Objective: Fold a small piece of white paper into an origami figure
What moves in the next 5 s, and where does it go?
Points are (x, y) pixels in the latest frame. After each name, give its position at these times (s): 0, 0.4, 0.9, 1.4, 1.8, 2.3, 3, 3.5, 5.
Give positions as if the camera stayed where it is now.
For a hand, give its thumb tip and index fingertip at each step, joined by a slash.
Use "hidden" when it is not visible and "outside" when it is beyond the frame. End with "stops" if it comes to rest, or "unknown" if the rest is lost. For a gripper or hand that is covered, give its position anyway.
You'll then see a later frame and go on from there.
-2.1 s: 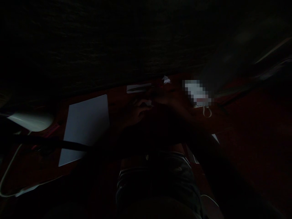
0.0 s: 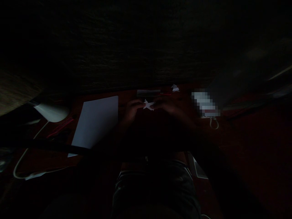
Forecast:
small white origami paper figure: (149, 105) (148, 103) (148, 100) (146, 99) (146, 99) (146, 99) (146, 105) stops
left hand: (146, 104)/(142, 106) (144, 99)/(143, 101) (148, 102)/(145, 104) (148, 102)/(146, 103) (148, 102)/(145, 104) (147, 101)/(146, 103) (148, 100)/(145, 102) (147, 99)/(145, 102) (149, 104)/(148, 102)
right hand: (149, 108)/(151, 106) (149, 106)/(151, 105) (146, 108)/(150, 106) (146, 104)/(150, 105) (146, 100)/(152, 101) (148, 103)/(148, 99) (149, 106)/(148, 106) (151, 108)/(149, 107) (152, 105)/(151, 103)

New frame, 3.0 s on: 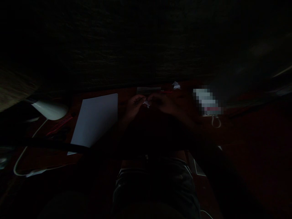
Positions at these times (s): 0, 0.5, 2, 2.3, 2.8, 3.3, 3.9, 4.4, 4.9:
left hand: (148, 97)/(145, 100) (147, 97)/(145, 100) (150, 102)/(148, 99) (150, 102)/(149, 99) (151, 103)/(149, 101) stops

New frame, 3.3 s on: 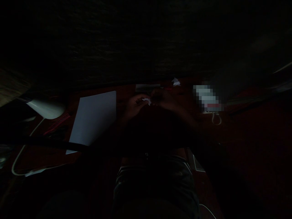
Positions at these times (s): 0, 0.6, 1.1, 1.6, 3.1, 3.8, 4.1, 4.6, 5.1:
right hand: (151, 103)/(151, 99) (151, 103)/(152, 99) (152, 103)/(152, 99) (152, 103)/(152, 100) (148, 100)/(148, 100) stops

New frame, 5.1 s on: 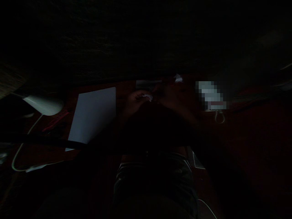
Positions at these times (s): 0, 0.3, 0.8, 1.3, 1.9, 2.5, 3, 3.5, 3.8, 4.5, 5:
small white origami paper figure: (149, 97) (149, 97) (150, 91) (151, 92) (150, 94) (148, 97) stops
left hand: (151, 98)/(149, 96) (151, 98)/(149, 96) (151, 98)/(145, 91) (151, 99)/(146, 92) (150, 95)/(145, 94) stops
right hand: (149, 96)/(152, 96) (149, 97)/(151, 95) (148, 94)/(150, 86) (148, 95)/(149, 91) (147, 92)/(148, 92) (150, 96)/(151, 97) (149, 98)/(151, 99) (151, 98)/(152, 99) (151, 99)/(151, 99) (145, 95)/(150, 98) (147, 96)/(149, 98)

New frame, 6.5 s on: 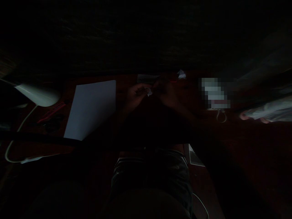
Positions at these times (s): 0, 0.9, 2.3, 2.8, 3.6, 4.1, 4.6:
right hand: (149, 88)/(152, 91) (148, 87)/(153, 90) (150, 90)/(151, 91) (147, 91)/(152, 91) (148, 89)/(152, 92) (147, 89)/(151, 91) (154, 90)/(153, 90)

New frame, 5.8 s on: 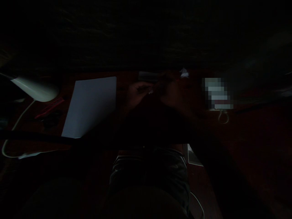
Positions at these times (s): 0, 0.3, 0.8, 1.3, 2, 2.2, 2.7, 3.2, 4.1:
small white origami paper figure: (151, 91) (151, 91) (151, 89) (151, 89) (151, 89) (151, 89) (154, 83) stops
left hand: (154, 87)/(152, 88) (154, 88)/(152, 87) (152, 86)/(151, 87) (153, 87)/(152, 86) (153, 86)/(152, 86) (153, 86)/(151, 86) (152, 83)/(149, 82) (152, 85)/(149, 83) (150, 82)/(147, 80)
right hand: (153, 90)/(153, 90) (151, 89)/(152, 90) (151, 89)/(154, 89) (151, 88)/(153, 89) (152, 88)/(154, 88) (151, 87)/(154, 85) (147, 83)/(151, 84) (149, 85)/(154, 88) (151, 81)/(153, 78)

